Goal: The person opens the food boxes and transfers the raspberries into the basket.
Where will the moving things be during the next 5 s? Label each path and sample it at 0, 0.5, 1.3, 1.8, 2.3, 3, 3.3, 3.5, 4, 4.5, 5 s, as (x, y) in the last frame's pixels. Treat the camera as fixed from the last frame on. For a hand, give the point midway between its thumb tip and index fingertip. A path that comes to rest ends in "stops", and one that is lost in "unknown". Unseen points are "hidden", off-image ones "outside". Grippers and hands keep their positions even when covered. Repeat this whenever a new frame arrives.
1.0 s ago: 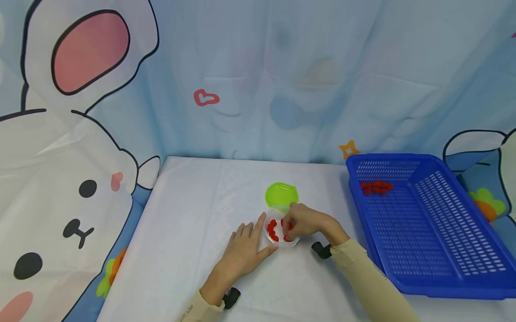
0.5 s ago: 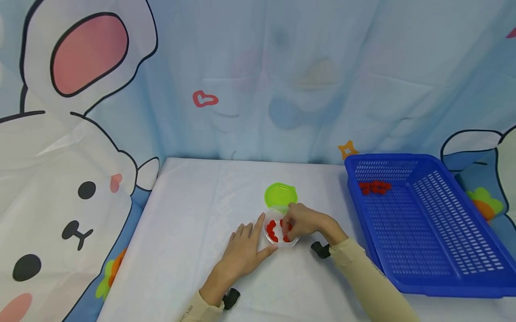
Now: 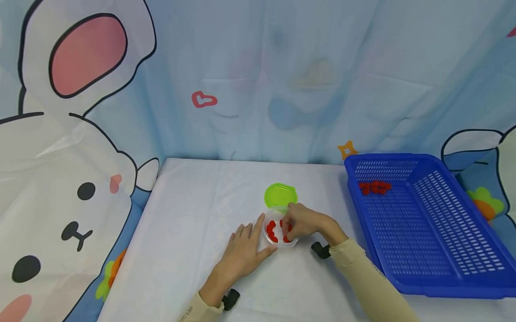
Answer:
red raspberry: (286, 239) (286, 240) (282, 237) (280, 228) (289, 209) (345, 179) (372, 164) (378, 165) (387, 175) (393, 189) (389, 197)
right hand: (301, 235) (300, 236) (298, 234) (295, 226) (304, 209) (359, 180) (384, 167) (392, 166) (401, 174) (410, 188) (402, 168)

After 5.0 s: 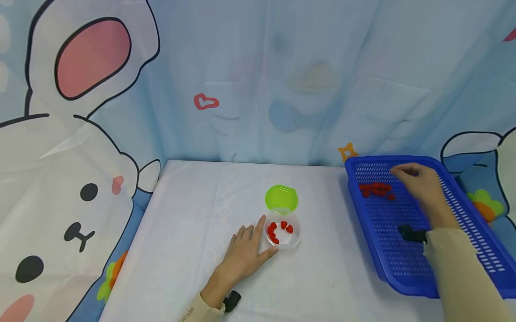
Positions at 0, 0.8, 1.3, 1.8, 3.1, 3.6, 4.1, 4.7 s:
red raspberry: (272, 236) (272, 236) (272, 236) (272, 236) (273, 235) (274, 226) (286, 210) (319, 193)
right hand: (402, 170) (324, 190) (298, 209) (290, 227) (288, 231) (289, 226) (300, 211) (333, 196)

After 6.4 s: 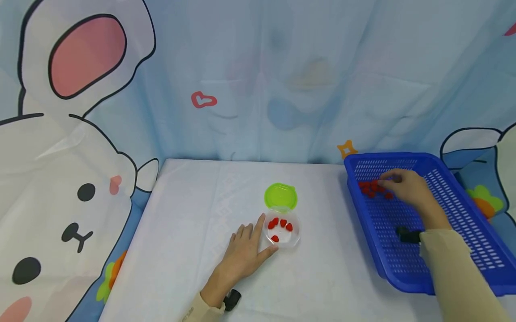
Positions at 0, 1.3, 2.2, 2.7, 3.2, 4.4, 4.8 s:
red raspberry: (275, 239) (275, 239) (274, 238) (275, 233) (281, 218) (350, 175) (374, 171)
right hand: (389, 180) (295, 222) (290, 235) (290, 231) (297, 218) (362, 176) (388, 172)

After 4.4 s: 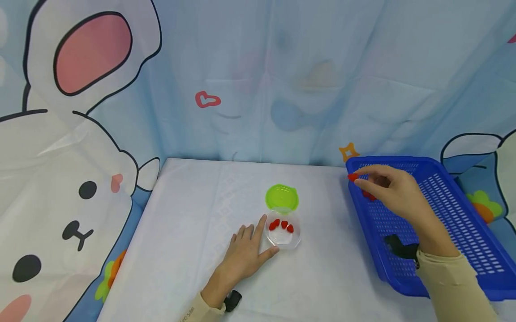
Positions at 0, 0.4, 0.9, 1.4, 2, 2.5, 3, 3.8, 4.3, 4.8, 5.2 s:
red raspberry: (353, 177) (376, 174) (384, 191) hidden hidden hidden hidden hidden hidden hidden hidden
right hand: (365, 179) (389, 175) (397, 190) (397, 186) (369, 174) (326, 191) (302, 215) (298, 225) (297, 229) (296, 226) (301, 221)

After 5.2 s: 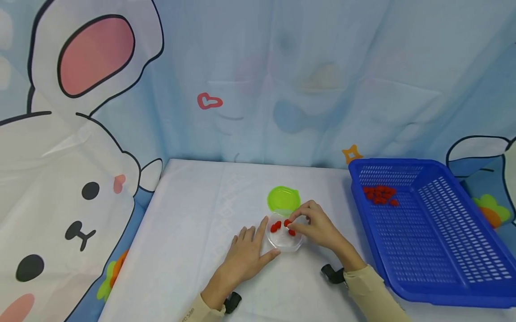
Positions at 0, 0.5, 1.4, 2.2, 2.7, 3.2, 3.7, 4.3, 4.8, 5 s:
red raspberry: (287, 223) (297, 215) (361, 182) (397, 189) (397, 197) stops
right hand: (303, 223) (313, 216) (376, 183) (410, 187) (411, 195) (399, 177) (362, 179) (312, 209) (302, 226) (303, 229)

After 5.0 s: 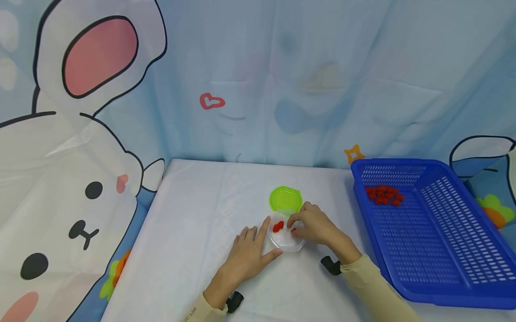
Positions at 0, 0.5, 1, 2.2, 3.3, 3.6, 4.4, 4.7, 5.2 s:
red raspberry: (294, 232) (294, 233) (290, 233) (295, 218) (388, 183) (392, 187) (393, 201) hidden hidden
right hand: (305, 229) (306, 231) (303, 231) (310, 216) (398, 180) (404, 184) (408, 195) (401, 178) (375, 177)

